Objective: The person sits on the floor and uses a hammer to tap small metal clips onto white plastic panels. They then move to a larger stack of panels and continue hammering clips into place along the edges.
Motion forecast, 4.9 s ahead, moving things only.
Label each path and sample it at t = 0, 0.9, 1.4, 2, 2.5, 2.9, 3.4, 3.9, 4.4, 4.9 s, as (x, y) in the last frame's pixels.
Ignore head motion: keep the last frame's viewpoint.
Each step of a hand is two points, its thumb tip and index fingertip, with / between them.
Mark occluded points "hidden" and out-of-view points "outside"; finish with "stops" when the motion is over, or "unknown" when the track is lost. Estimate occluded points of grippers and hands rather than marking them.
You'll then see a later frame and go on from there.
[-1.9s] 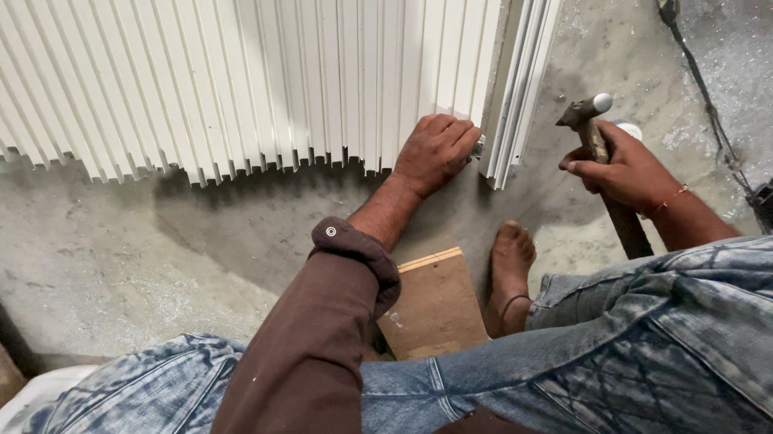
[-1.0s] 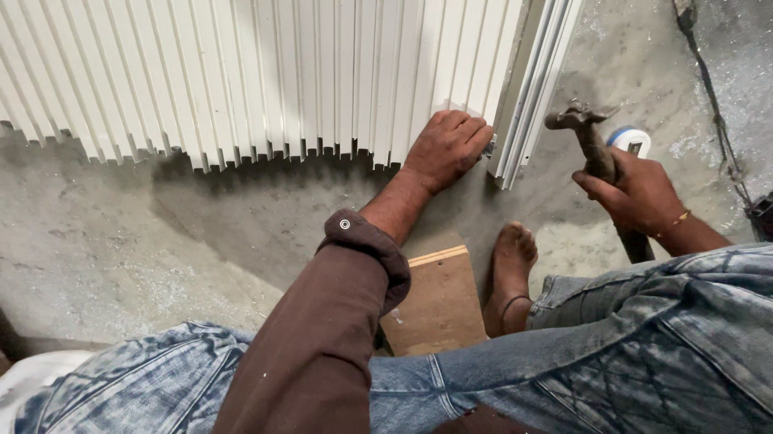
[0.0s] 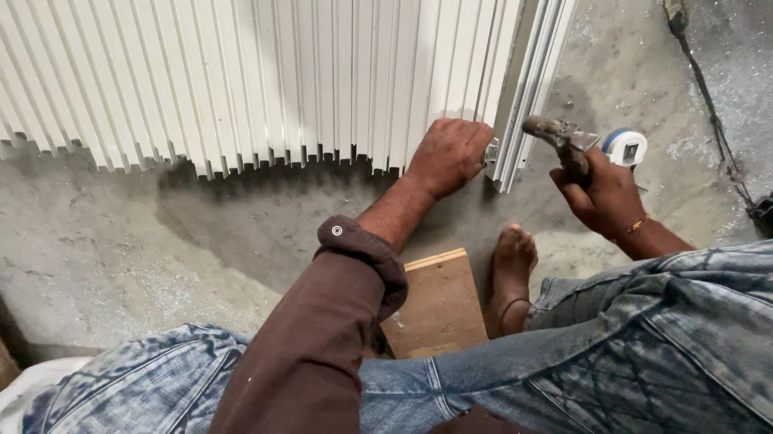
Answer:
wooden-handled hammer: (580, 169) (557, 158) (561, 165) (565, 169) (566, 170) (559, 195) (572, 178) stops
small metal profile clip: (490, 152) (475, 157) (473, 160) (473, 159) (474, 158) (474, 157) (477, 160) (456, 154) (457, 165) (455, 163)
left hand: (477, 149)/(487, 137) (464, 172)/(474, 139) (460, 161)/(472, 143) (460, 162)/(471, 145) (460, 159)/(469, 145) (461, 157)/(469, 145) (461, 159)/(474, 147) (446, 162)/(457, 138) (447, 163)/(456, 150) (446, 160)/(453, 151)
right hand: (557, 175)/(577, 162) (538, 169)/(557, 155) (541, 175)/(560, 164) (543, 176)/(561, 164) (547, 180)/(564, 167) (539, 199)/(542, 180) (554, 188)/(566, 171) (555, 182)/(565, 171) (551, 182)/(564, 175) (550, 184)/(568, 177)

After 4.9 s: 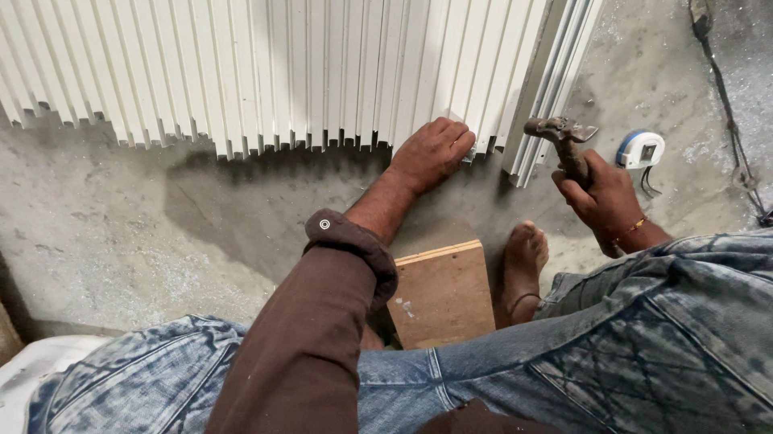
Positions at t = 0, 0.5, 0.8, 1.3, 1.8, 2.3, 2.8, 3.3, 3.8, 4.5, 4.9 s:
wooden-handled hammer: (577, 169) (566, 177) (571, 187) (572, 167) (690, 231) (623, 270) (567, 274) (542, 268) (531, 257) (513, 239) (504, 233)
small metal profile clip: (467, 153) (471, 152) (476, 152) (472, 153) (435, 124) (424, 161) (435, 167) stops
left hand: (458, 150)/(466, 140) (462, 147)/(467, 140) (466, 148)/(472, 139) (458, 152)/(468, 143) (413, 138)/(435, 108) (419, 174)/(430, 148) (426, 176)/(437, 153) stops
right hand: (559, 177)/(576, 172) (548, 186)/(563, 174) (545, 192)/(550, 168) (559, 180)/(572, 162) (642, 246)/(658, 225) (596, 293)/(614, 264) (542, 280)/(562, 253) (517, 272)/(536, 247) (509, 262)/(531, 232) (494, 246)/(517, 238) (487, 239)/(509, 234)

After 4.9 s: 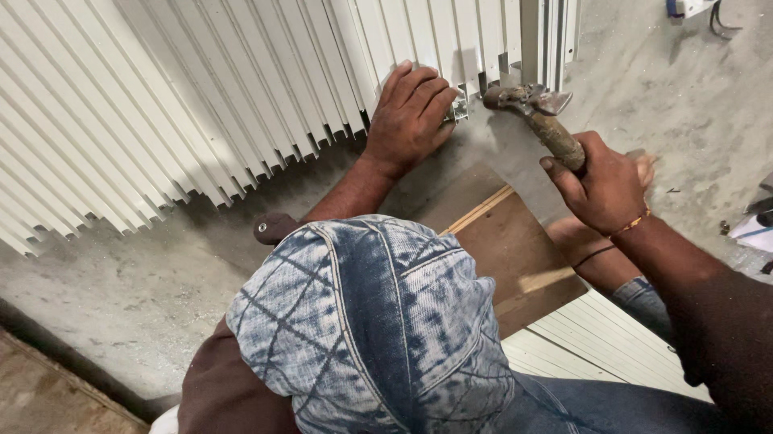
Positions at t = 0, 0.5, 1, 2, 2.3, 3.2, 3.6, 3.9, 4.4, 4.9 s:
wooden-handled hammer: (565, 147) (569, 180) (575, 148) (594, 125) (595, 122) (572, 136) (564, 146) (573, 135) (588, 126) (589, 121)
right hand: (546, 164)/(571, 146) (541, 170)/(558, 152) (556, 162)/(578, 148) (571, 141)/(593, 130) (570, 139)/(594, 130) (553, 151)/(573, 133) (544, 160)/(565, 140) (558, 148)/(577, 132) (567, 139)/(588, 126) (568, 139)/(590, 128)

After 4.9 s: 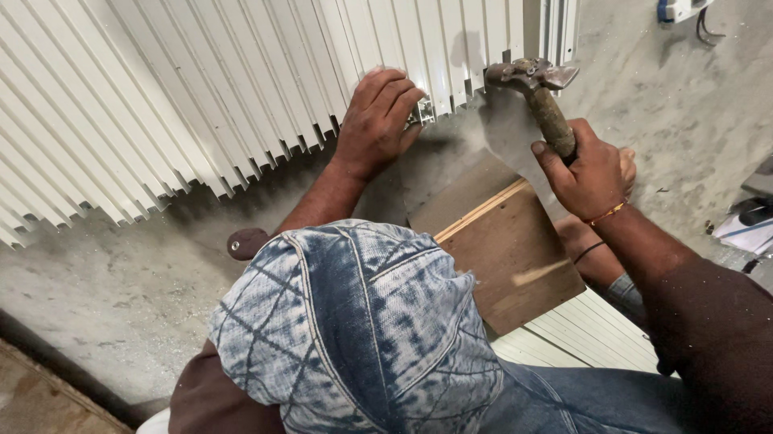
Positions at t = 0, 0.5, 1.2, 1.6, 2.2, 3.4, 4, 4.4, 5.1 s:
wooden-handled hammer: (557, 129) (553, 127) (526, 139) (524, 135) (547, 131) (545, 130) (527, 135) (528, 164) (539, 126)
small metal profile clip: (423, 110) (428, 107) (428, 106) (429, 106) (428, 105) (419, 113) (423, 112) (424, 113) (405, 95)
left hand: (417, 123)/(420, 92) (425, 118)/(425, 90) (424, 118)/(422, 80) (423, 118)/(424, 81) (432, 130)/(429, 90) (411, 129)/(414, 98) (414, 125)/(418, 95) (417, 126)/(420, 95) (401, 114)/(404, 78)
right hand: (537, 146)/(559, 135) (532, 142)/(554, 130) (513, 153)/(530, 132) (518, 147)/(533, 126) (534, 147)/(551, 134) (531, 147)/(548, 133) (513, 152)/(528, 131) (506, 161)/(518, 139) (525, 140)/(543, 126)

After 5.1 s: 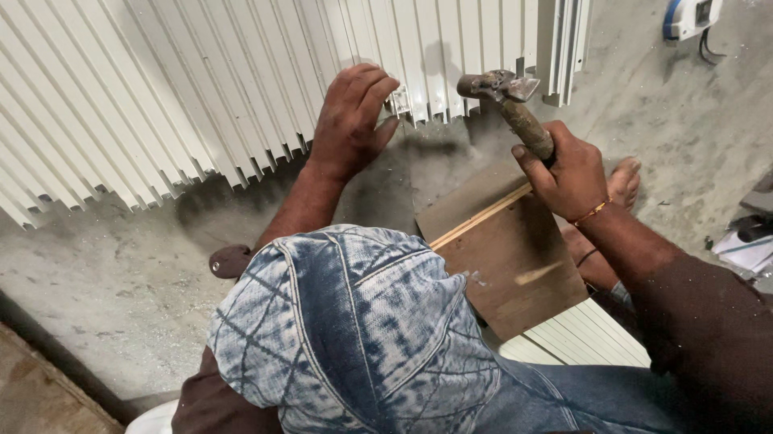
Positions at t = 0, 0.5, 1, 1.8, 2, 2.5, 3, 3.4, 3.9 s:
wooden-handled hammer: (533, 134) (530, 131) (525, 133) (491, 144) (515, 139) (530, 128) stops
small metal profile clip: (397, 101) (397, 103) (401, 106) (404, 110) (409, 107) (417, 113) (397, 121) stops
left hand: (394, 120)/(396, 85) (392, 120)/(393, 87) (395, 121)/(396, 88) (401, 121)/(403, 87) (406, 125)/(408, 89) (412, 131)/(415, 88) (393, 142)/(392, 104) (396, 137)/(393, 104) (396, 131)/(396, 100)
right hand: (518, 148)/(537, 134) (515, 149)/(535, 136) (510, 149)/(529, 134) (487, 157)/(500, 135) (502, 153)/(519, 134) (516, 143)/(535, 133) stops

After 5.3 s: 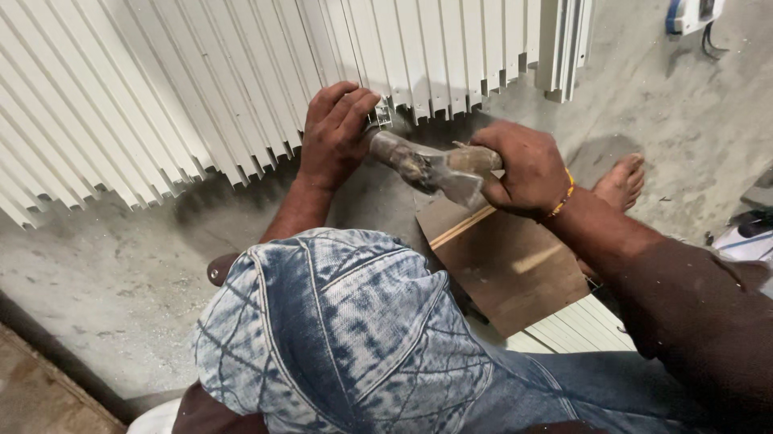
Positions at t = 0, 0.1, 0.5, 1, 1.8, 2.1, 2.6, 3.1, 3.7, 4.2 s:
wooden-handled hammer: (477, 159) (468, 140) (485, 126) (496, 121) (490, 129) (490, 130) (455, 133) (475, 118) (511, 23) (522, 21)
small metal profile clip: (380, 113) (377, 115) (385, 117) (360, 115) (360, 114) stops
left hand: (368, 124)/(376, 96) (373, 126)/(375, 96) (380, 131)/(379, 100) (354, 133)/(351, 96) (353, 131)/(353, 97) (354, 130)/(353, 96) (355, 131)/(355, 94) (357, 129)/(354, 92) outside outside
right hand: (470, 161)/(474, 137) (467, 153)/(475, 132) (478, 140)/(491, 121) (486, 140)/(502, 121) (479, 146)/(493, 127) (479, 146)/(491, 125) (450, 150)/(461, 127) (469, 133)/(480, 110) (507, 52)/(503, 8) unknown

